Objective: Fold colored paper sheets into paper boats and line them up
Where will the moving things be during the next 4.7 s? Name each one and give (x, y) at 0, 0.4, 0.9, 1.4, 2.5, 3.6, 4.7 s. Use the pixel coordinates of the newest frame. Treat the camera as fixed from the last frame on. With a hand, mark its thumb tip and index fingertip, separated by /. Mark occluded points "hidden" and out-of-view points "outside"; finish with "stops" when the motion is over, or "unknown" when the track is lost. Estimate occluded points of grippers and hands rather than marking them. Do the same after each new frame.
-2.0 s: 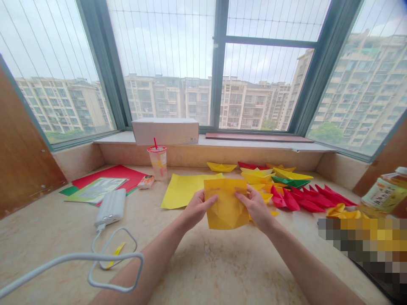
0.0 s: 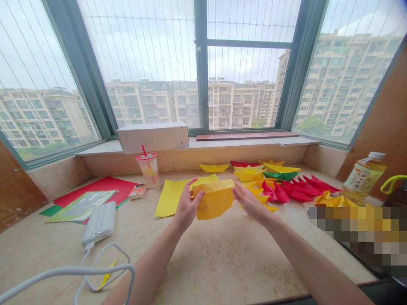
golden yellow origami paper: (214, 199) (224, 217) (216, 203) (224, 210) (212, 201) (221, 202) (223, 223)
left hand: (205, 191)/(197, 180) (210, 198)/(216, 206) (215, 197)/(219, 199) (221, 206)/(224, 213) (208, 193)/(208, 194) (208, 193)/(207, 186) (228, 220)/(231, 226)
right hand: (232, 188)/(224, 183) (228, 197)/(226, 198) (223, 200)/(225, 192) (225, 197)/(229, 194) (225, 203)/(219, 197) (231, 195)/(227, 196) (226, 204)/(224, 184)

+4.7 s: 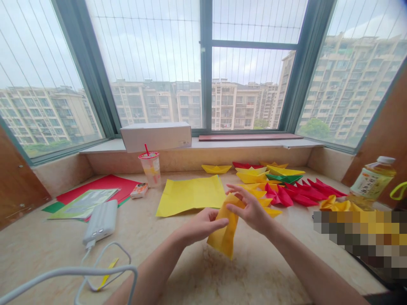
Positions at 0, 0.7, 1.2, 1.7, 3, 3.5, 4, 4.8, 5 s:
golden yellow origami paper: (226, 225) (221, 207) (224, 217) (219, 222) (228, 219) (224, 201) (228, 202) (224, 205) (223, 207)
left hand: (231, 223)/(234, 229) (225, 205)/(226, 200) (228, 210)/(229, 212) (223, 204)/(222, 209) (228, 205)/(224, 210) (226, 203)/(220, 199) (231, 212)/(228, 208) (221, 198)/(226, 203) (223, 201)/(226, 205)
right hand: (229, 206)/(227, 186) (237, 190)/(229, 182) (228, 202)/(224, 198) (226, 208)/(217, 206) (226, 203)/(227, 208) (231, 194)/(230, 190) (232, 195)/(233, 189) (229, 201)/(226, 192) (227, 203)/(226, 198)

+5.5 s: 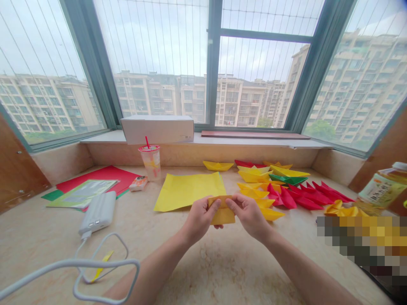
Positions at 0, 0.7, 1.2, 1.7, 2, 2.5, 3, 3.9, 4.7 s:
golden yellow origami paper: (221, 210) (225, 204) (224, 203) (225, 201) (221, 203) (219, 207) (219, 210) (224, 208) (224, 212)
left hand: (223, 200)/(224, 207) (219, 200)/(222, 200) (224, 203)/(220, 202) (226, 210)/(226, 198) (222, 201)/(225, 201) (227, 207)/(223, 195) (221, 199)/(222, 212) (225, 204)/(231, 206) (219, 196)/(222, 193)
right hand: (228, 200)/(225, 204) (232, 202)/(230, 198) (233, 194)/(225, 189) (233, 192)/(227, 193) (227, 200)/(224, 194) (225, 204)/(223, 191) (224, 206)/(224, 198) (223, 207)/(222, 190) (229, 200)/(225, 193)

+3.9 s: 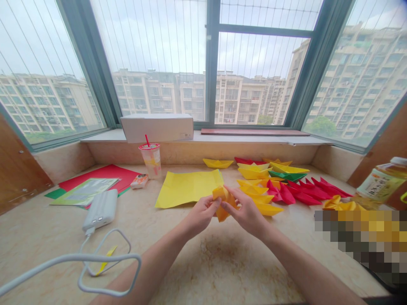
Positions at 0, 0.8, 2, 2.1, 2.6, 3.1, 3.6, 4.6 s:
golden yellow origami paper: (223, 203) (224, 207) (229, 215) (229, 215) (225, 214) (225, 210) (226, 209) (223, 211)
left hand: (225, 199)/(231, 201) (218, 192)/(222, 189) (224, 201)/(228, 204) (224, 200)/(228, 205) (220, 194)/(224, 197) (224, 200)/(216, 186) (223, 199)/(214, 182) (219, 196)/(214, 185)
right hand: (222, 203)/(222, 186) (229, 196)/(224, 189) (230, 195)/(227, 190) (231, 196)/(226, 188) (225, 203)/(218, 191) (228, 198)/(223, 188) (229, 198)/(223, 188) (231, 195)/(224, 188)

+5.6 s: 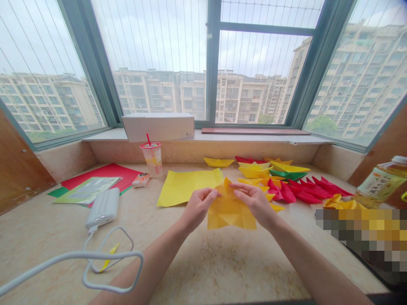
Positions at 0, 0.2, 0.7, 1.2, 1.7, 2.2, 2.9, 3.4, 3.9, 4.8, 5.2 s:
golden yellow origami paper: (230, 208) (228, 210) (230, 214) (233, 215) (232, 212) (232, 212) (231, 221) (231, 225) (230, 224) (226, 237) (229, 239)
left hand: (218, 192)/(222, 198) (219, 191)/(212, 207) (217, 188)/(225, 196) (225, 197)/(226, 190) (224, 198)/(217, 186) (217, 190)/(225, 182) (224, 197)/(224, 181) (229, 212)/(219, 180) (215, 190)/(226, 184) (230, 225)/(223, 189) (232, 228)/(228, 190)
right hand: (234, 192)/(229, 186) (230, 196)/(226, 191) (230, 199)/(225, 192) (233, 193)/(226, 187) (233, 193)/(228, 187) (234, 191)/(228, 186) (230, 197)/(226, 194) (231, 197)/(227, 193) (232, 195)/(227, 189) (221, 208)/(221, 212) (223, 204)/(221, 209)

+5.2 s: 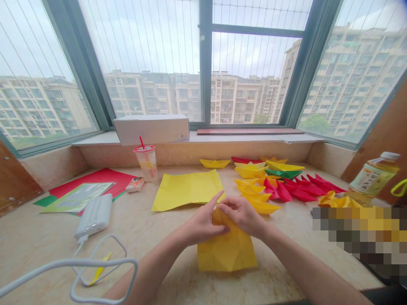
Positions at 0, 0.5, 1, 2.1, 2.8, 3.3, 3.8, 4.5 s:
golden yellow origami paper: (226, 242) (221, 218) (215, 208) (229, 198) (226, 203) (226, 204) (229, 205) (225, 200)
left hand: (228, 231)/(224, 192) (222, 202)/(226, 204) (214, 193)/(214, 194) (219, 201)/(215, 192) (215, 203)/(213, 186) (214, 202)/(212, 186) (209, 198)/(215, 197) (216, 197)/(211, 190)
right hand: (220, 206)/(218, 211) (222, 201)/(222, 201) (226, 196)/(224, 196) (234, 187)/(234, 182) (234, 188)/(232, 186) (235, 187)/(232, 184) (241, 187)/(242, 188) (234, 189)/(233, 180)

